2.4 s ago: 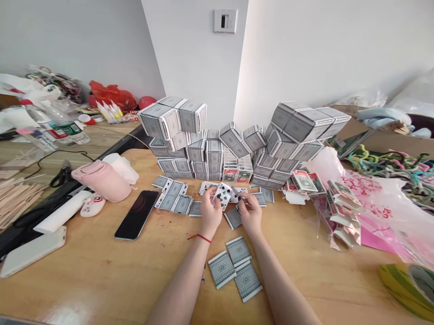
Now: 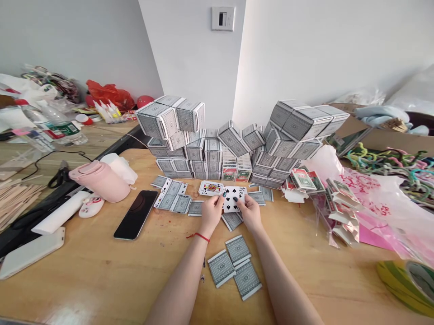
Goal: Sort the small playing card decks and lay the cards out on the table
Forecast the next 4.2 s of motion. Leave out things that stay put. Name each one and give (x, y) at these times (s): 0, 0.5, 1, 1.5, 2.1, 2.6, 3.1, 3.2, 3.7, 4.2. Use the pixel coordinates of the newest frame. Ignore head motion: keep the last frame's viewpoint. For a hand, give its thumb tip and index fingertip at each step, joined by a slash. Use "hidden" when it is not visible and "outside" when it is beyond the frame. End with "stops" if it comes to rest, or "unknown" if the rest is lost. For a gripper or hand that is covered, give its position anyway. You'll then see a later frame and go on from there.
left hand: (224, 197)/(222, 208) (225, 198)/(222, 208) (225, 198)/(224, 207) (224, 199)/(227, 194) (228, 201)/(230, 197) (233, 203)/(233, 200) (233, 202)/(231, 201) (233, 202)/(231, 201) (228, 201)/(225, 205) (224, 198)/(223, 209)
right hand: (236, 199)/(235, 199) (237, 200)/(235, 199) (235, 201)/(234, 198) (239, 199)/(237, 196) (239, 199)/(238, 195) (238, 201)/(238, 197) (237, 201)/(237, 198) (237, 202)/(237, 198) (234, 203)/(234, 200) (230, 205)/(231, 202)

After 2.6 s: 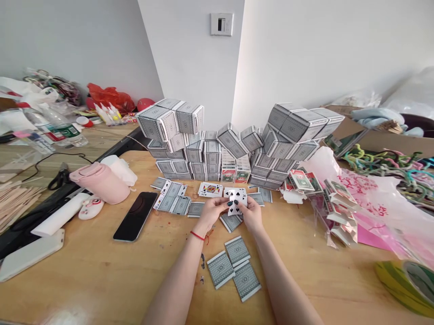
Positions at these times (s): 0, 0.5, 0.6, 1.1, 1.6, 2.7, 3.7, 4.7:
spades playing card: (235, 203) (234, 204) (234, 204) (231, 206) (230, 207) (225, 202) (228, 200) (235, 199)
left hand: (232, 205)/(232, 201) (233, 203)/(231, 203) (232, 203)/(231, 203) (227, 202)/(224, 207) (223, 199)/(222, 210) (219, 196)/(222, 203) (222, 200)/(223, 200) (231, 207)/(232, 209)
right hand: (237, 202)/(237, 198) (236, 202)/(237, 199) (236, 203)/(237, 200) (233, 204)/(234, 201) (229, 207)/(231, 203) (232, 202)/(230, 206) (237, 200)/(234, 200) (243, 201)/(244, 192)

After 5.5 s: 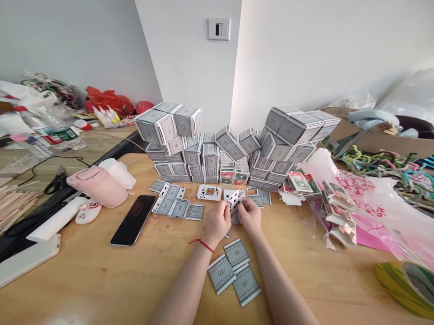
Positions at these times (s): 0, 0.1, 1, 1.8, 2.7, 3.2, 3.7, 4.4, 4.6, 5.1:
spades playing card: (233, 200) (232, 200) (231, 199) (229, 198) (227, 202) (222, 201) (219, 203) (226, 205) (227, 205) (227, 208)
left hand: (227, 208)/(228, 210) (225, 208)/(226, 210) (226, 206)/(227, 209) (224, 205)/(225, 206) (222, 203)/(219, 209) (229, 207)/(226, 199) (231, 206)/(228, 200) (222, 199)/(225, 200) (220, 201)/(222, 196) (222, 203)/(224, 200)
right hand: (240, 202)/(237, 199) (238, 204)/(235, 201) (237, 205)/(236, 207) (236, 205)/(235, 206) (236, 207)/(233, 202) (229, 207)/(230, 208) (227, 211)/(228, 213) (232, 205)/(232, 207) (232, 207)/(235, 197) (234, 204)/(233, 201)

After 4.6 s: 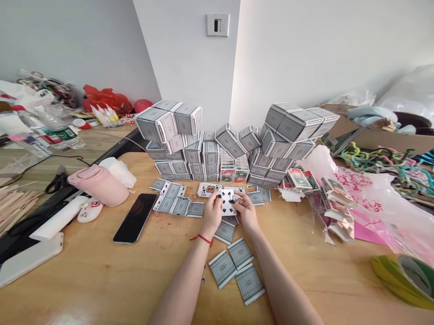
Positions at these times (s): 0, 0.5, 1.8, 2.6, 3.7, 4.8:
spades playing card: (227, 202) (228, 206) (229, 210) (228, 211) (225, 209) (227, 207)
left hand: (221, 199)/(223, 193) (222, 200)/(225, 198) (226, 198)/(226, 200) (226, 201)/(226, 197) (224, 199)/(224, 204) (227, 201)/(225, 207)
right hand: (233, 204)/(235, 195) (234, 201)/(233, 198) (234, 203)/(233, 202) (232, 201)/(231, 205) (228, 204)/(229, 206) (229, 206)/(230, 208)

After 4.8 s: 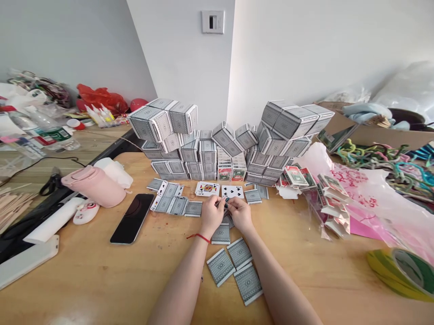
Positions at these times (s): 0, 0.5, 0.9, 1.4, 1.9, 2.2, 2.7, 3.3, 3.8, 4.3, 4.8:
spades playing card: (224, 206) (225, 201) (228, 196) (225, 200) (226, 198) (225, 199) (225, 201) (227, 203) (226, 206) stops
left hand: (225, 200)/(223, 206) (224, 198)/(221, 197) (222, 199)/(220, 200) (218, 198)/(218, 197) (223, 199)/(222, 206) (219, 197)/(218, 206) (221, 198)/(223, 203) (221, 199)/(225, 198) (219, 201)/(225, 200) (218, 202)/(226, 201) (218, 199)/(223, 204)
right hand: (227, 205)/(228, 207) (231, 199)/(232, 197) (233, 197)/(235, 193) (229, 202)/(233, 197) (230, 201)/(236, 202) (227, 203)/(232, 206) (228, 200)/(229, 208) (232, 200)/(230, 197) (232, 203)/(231, 200) stops

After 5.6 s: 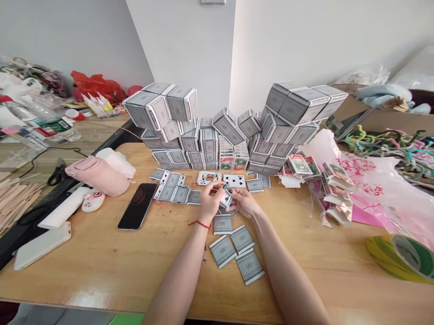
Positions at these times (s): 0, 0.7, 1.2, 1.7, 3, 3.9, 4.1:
right hand: (230, 192)/(228, 194) (227, 193)/(228, 194) (225, 195)/(224, 196) (223, 196)/(219, 198) (227, 189)/(225, 194) (231, 197)/(225, 198) (228, 195)/(222, 195)

